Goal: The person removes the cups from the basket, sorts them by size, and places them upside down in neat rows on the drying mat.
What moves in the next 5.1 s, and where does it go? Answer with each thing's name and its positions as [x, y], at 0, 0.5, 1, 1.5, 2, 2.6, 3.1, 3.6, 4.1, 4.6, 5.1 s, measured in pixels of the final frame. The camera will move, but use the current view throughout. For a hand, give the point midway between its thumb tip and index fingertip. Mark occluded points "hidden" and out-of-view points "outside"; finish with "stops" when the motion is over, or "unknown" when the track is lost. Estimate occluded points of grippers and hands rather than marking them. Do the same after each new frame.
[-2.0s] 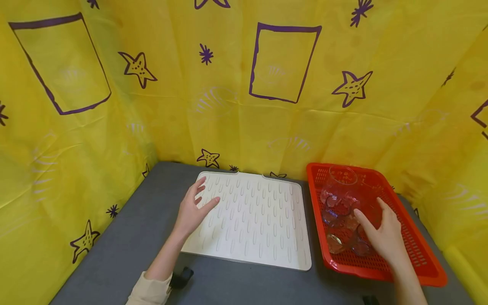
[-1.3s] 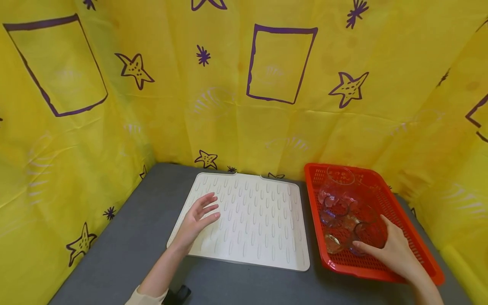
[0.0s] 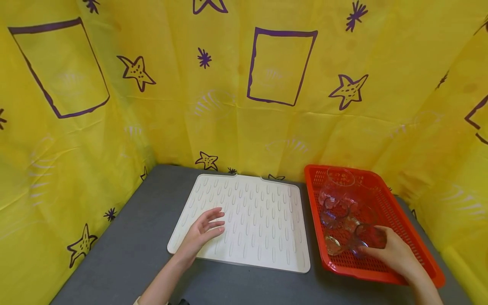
blue-gray glass cup: [367, 241] [373, 235] [369, 224] [331, 217] [299, 221] [269, 227] [260, 232] [256, 234] [252, 230] [254, 230] [255, 237]
left hand: [219, 220] [219, 223] [223, 224] [229, 226] [237, 231] [248, 232] [254, 235] [253, 236] [248, 230] stops
right hand: [370, 238] [375, 232] [367, 219] [331, 212] [296, 218] [265, 224] [254, 232] [253, 234] [256, 234] [255, 234] [254, 242]

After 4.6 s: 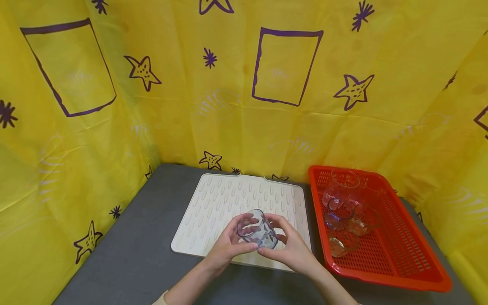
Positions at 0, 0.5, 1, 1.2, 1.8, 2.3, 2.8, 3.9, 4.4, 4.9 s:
blue-gray glass cup: [258, 230] [259, 236] [260, 239] [260, 234] [256, 230] [247, 211] [239, 192] [223, 185] stops
left hand: [251, 230] [248, 230] [248, 235] [245, 231] [239, 227] [206, 217] [183, 221] stops
right hand: [258, 234] [258, 241] [259, 242] [262, 234] [258, 231] [251, 211] [241, 191] [220, 180] [217, 180] [223, 182]

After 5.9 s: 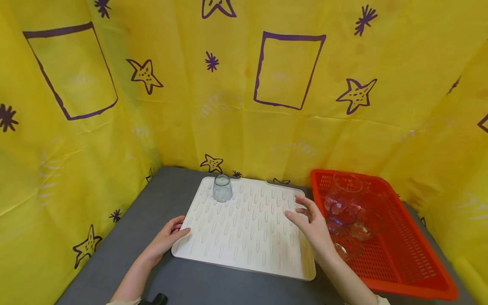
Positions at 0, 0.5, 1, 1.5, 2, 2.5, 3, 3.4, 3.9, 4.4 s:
yellow-green glass cup: [345, 247] [345, 247] [345, 247] [345, 247] [346, 247] [349, 245] [355, 238] [358, 230] [335, 222] [299, 228]
left hand: [183, 226] [183, 225] [183, 225] [182, 225] [182, 225] [183, 225] [183, 221] [196, 215] [223, 221] [250, 231]
right hand: [289, 205] [341, 219] [351, 236] [345, 244] [345, 244] [346, 242] [354, 234] [357, 225] [335, 218] [296, 224]

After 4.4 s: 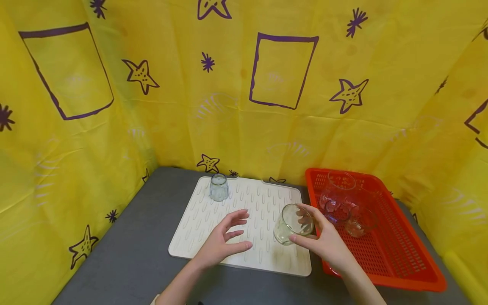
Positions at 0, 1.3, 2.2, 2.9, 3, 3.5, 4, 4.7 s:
yellow-green glass cup: [294, 224] [266, 234] [260, 224] [262, 229] [262, 231] [259, 239] [260, 236] [260, 231]
left hand: [246, 228] [261, 236] [248, 221] [246, 224] [245, 224] [247, 234] [246, 231] [244, 228]
right hand: [291, 221] [262, 233] [263, 230] [264, 234] [263, 236] [262, 243] [263, 238] [262, 234]

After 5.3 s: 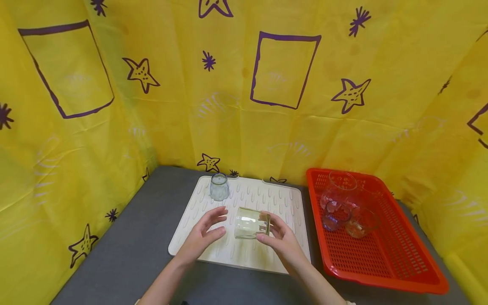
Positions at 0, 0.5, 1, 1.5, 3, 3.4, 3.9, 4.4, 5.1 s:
yellow-green glass cup: [252, 224] [252, 202] [251, 192] [246, 190] stops
left hand: [222, 220] [179, 224] [179, 229] stops
right hand: [257, 225] [256, 201] [251, 189] [244, 184] [246, 185] [252, 192] [268, 208] [309, 214] [346, 221]

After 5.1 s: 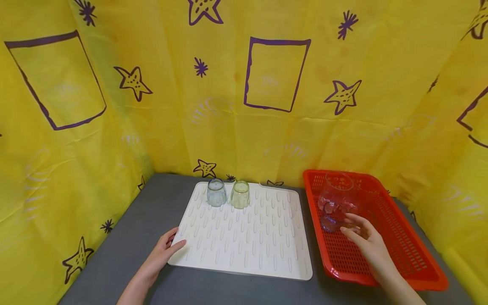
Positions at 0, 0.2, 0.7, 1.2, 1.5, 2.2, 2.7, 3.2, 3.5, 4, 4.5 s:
clear pale-tinted glass cup: [359, 225] [359, 225] [359, 225] [359, 225] [360, 224] [360, 224] [364, 223] [367, 221] [364, 219] [346, 216] [318, 217]
right hand: [344, 222] [355, 222] [370, 221] [368, 222] [366, 220] [362, 219] [366, 217] [369, 215] [365, 212] [345, 209] [315, 212]

